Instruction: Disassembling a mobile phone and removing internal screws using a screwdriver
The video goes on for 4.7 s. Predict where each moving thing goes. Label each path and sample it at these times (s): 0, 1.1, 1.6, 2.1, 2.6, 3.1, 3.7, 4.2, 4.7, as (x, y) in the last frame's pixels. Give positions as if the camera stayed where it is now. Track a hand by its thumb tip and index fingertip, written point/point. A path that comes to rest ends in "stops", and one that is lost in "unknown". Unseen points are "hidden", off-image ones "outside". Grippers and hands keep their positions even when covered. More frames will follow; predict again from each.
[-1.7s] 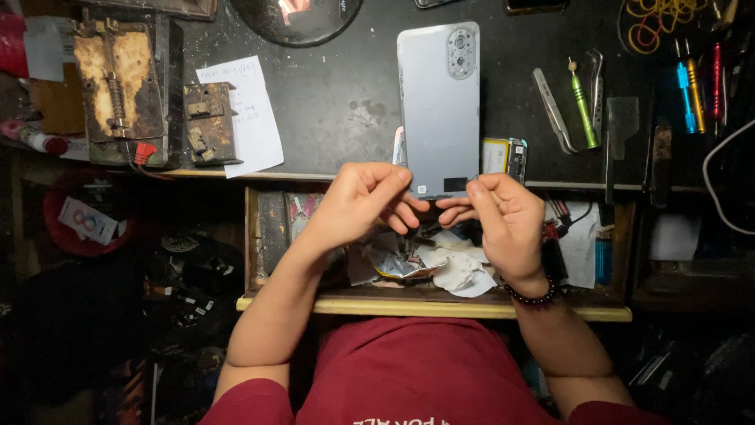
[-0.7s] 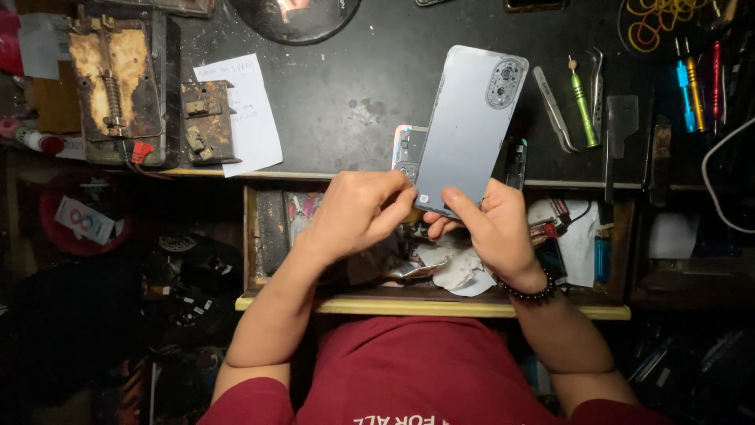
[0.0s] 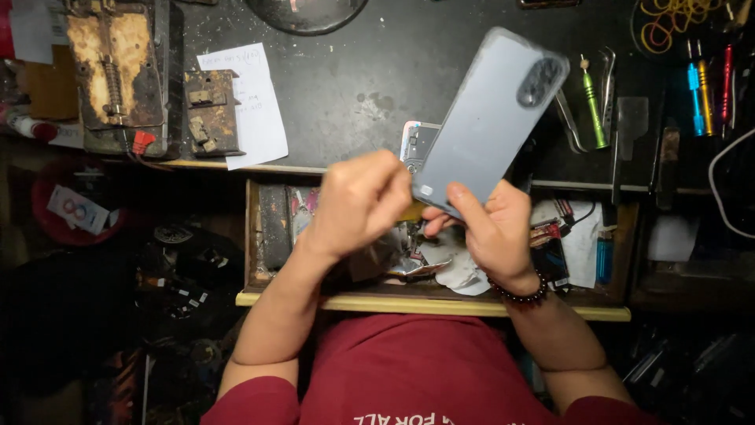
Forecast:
gray phone back cover: (490, 124) (403, 203) (336, 146) (350, 117) (427, 136) (451, 129) stops
opened phone with exposed battery: (422, 148) (422, 148) (463, 159) (507, 130) (508, 131) (421, 118) (392, 120) (386, 119) (380, 126)
left hand: (408, 173)/(397, 192) (369, 166)/(371, 183) (280, 138)/(285, 134) (307, 130)/(301, 116) (386, 151)/(357, 111) (430, 145)/(443, 130) (384, 133)/(390, 105) (387, 128)/(398, 98) (382, 122)/(405, 119)
right hand: (451, 184)/(441, 199) (432, 249)/(432, 270) (465, 201)/(470, 131) (497, 178)/(523, 105) (495, 178)/(551, 102) (427, 163)/(463, 107) (465, 155)/(448, 149) (460, 178)/(443, 157) (443, 181)/(431, 182)

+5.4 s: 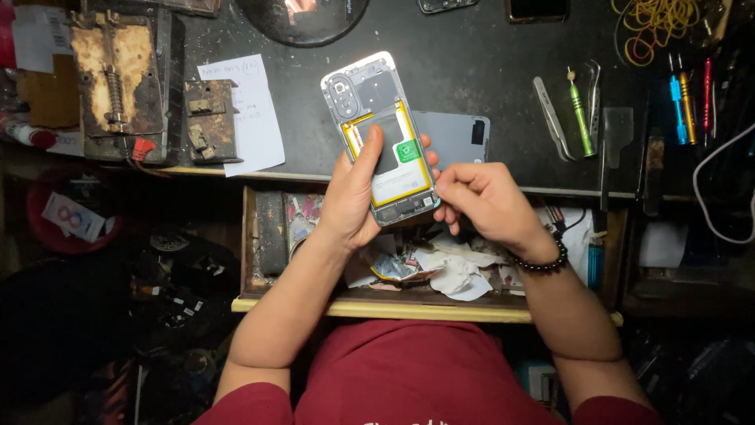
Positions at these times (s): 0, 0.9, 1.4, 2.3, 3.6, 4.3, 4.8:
opened phone with exposed battery: (381, 139) (384, 141) (377, 137) (363, 136) (374, 142) (390, 149) (437, 174)
left hand: (380, 127)/(410, 130) (383, 128)/(412, 133) (375, 125)/(405, 126) (351, 130)/(397, 126) (379, 144)/(408, 134) (397, 149)/(427, 152) (455, 180)/(465, 181)
right hand: (437, 189)/(431, 202) (441, 188)/(434, 208) (428, 189)/(433, 168) (432, 183)/(433, 170) (436, 185)/(436, 190) (438, 206)/(442, 207) (475, 188)/(477, 196)

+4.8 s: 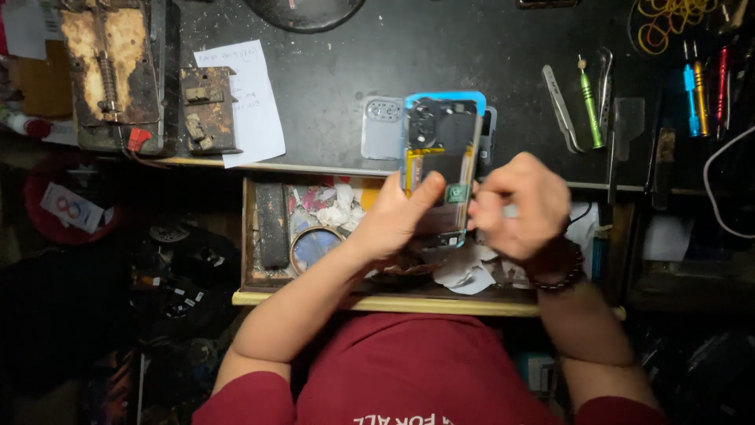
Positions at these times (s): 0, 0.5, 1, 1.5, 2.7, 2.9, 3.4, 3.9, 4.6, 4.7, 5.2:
opened phone with exposed battery: (439, 169) (395, 145) (406, 150) (388, 141) (417, 155) (423, 156) (423, 153) (422, 166) (408, 186) (407, 183) (410, 172)
left hand: (458, 175)/(468, 176) (373, 134)/(431, 145) (381, 138)/(442, 154) (347, 121)/(426, 133) (376, 121)/(453, 129) (381, 117)/(459, 128) (381, 114)/(459, 127) (372, 114)/(458, 134) (383, 127)/(443, 156) (380, 124)/(447, 155) (364, 119)/(456, 144)
right hand: (478, 183)/(481, 191) (461, 208)/(452, 220) (462, 216)/(455, 221) (461, 198)/(461, 212) unknown

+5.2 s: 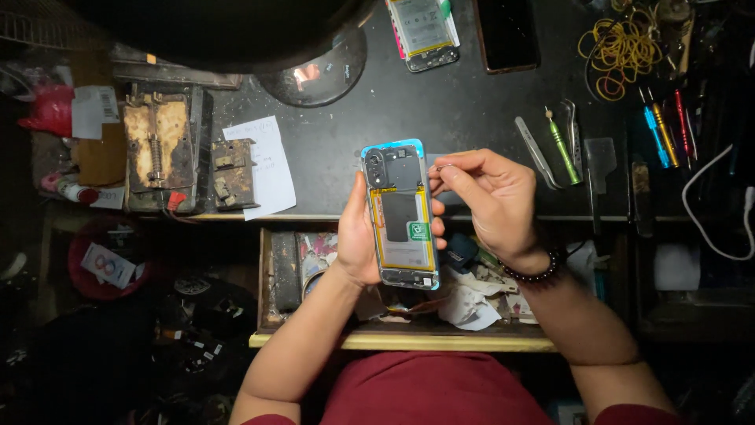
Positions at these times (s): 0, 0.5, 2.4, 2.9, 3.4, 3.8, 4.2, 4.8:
opened phone with exposed battery: (400, 215) (399, 208) (402, 207) (414, 215) (421, 238) (417, 239) (413, 235) (407, 231)
left hand: (359, 173)/(437, 189) (354, 176)/(431, 186) (359, 171)/(434, 185) (374, 177)/(449, 204) (390, 194)/(454, 229) (382, 195)/(449, 228) (379, 194)/(443, 224) (371, 192)/(436, 217)
right hand: (449, 170)/(443, 161) (439, 162)/(428, 157) unknown

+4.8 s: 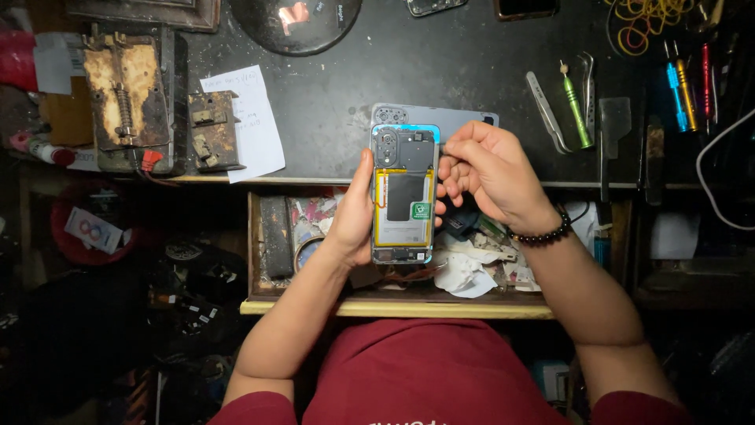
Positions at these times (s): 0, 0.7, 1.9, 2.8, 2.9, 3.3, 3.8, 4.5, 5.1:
opened phone with exposed battery: (405, 195) (400, 192) (386, 182) stops
small pink and white SIM card: hidden hidden (432, 149) (430, 157) (429, 158) hidden hidden (451, 136) (447, 136)
left hand: (366, 151)/(436, 180) (357, 146)/(431, 169) (341, 142)/(420, 162) (345, 145)/(420, 164) (344, 145)/(420, 165) (341, 143)/(418, 163) (343, 143)/(420, 163) (342, 142)/(419, 161) (338, 142)/(408, 148)
right hand: (446, 143)/(447, 147) (446, 141)/(435, 136) (449, 131)/(444, 132) (431, 164)/(429, 160) (431, 162)/(431, 158) (469, 135)/(465, 135) (456, 134)/(456, 135) (453, 137)/(454, 130) (450, 135)/(452, 130)

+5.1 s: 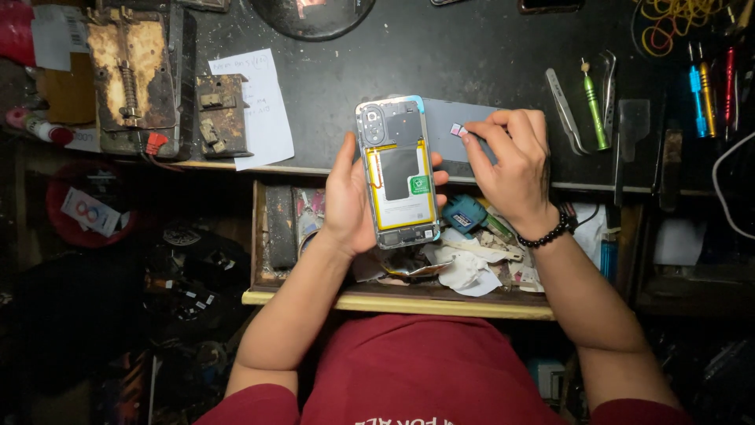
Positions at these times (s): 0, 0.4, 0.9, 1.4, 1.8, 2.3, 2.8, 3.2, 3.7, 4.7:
opened phone with exposed battery: (398, 172) (396, 169) (386, 148) (432, 252) (419, 191) (411, 188) (418, 199) (421, 200) (423, 203) (420, 210)
green screwdriver: (593, 107) (593, 107) (593, 107) (593, 107) (593, 107) (593, 107) (593, 107) (593, 107) (593, 107) (510, 147)
translucent plastic pry card: (634, 125) (634, 125) (634, 125) (634, 125) (633, 123) (632, 120) (635, 122) (563, 214) hidden hidden
left hand: (352, 134)/(424, 144) (346, 135)/(418, 138) (303, 141)/(410, 112) (396, 157)/(480, 197) (396, 149)/(457, 157) (378, 142)/(445, 146) (391, 153)/(457, 157) (393, 154)/(437, 126) (394, 156)/(439, 127) (392, 148)/(449, 139)
right hand: (467, 132)/(469, 127) (472, 129)/(470, 127) (451, 199)/(439, 201) (477, 201)/(475, 210) (632, 101)/(651, 86) (619, 134)/(638, 117) (630, 137)/(654, 107) (581, 235)/(571, 206) (576, 160)/(575, 151) (483, 151)/(486, 148)

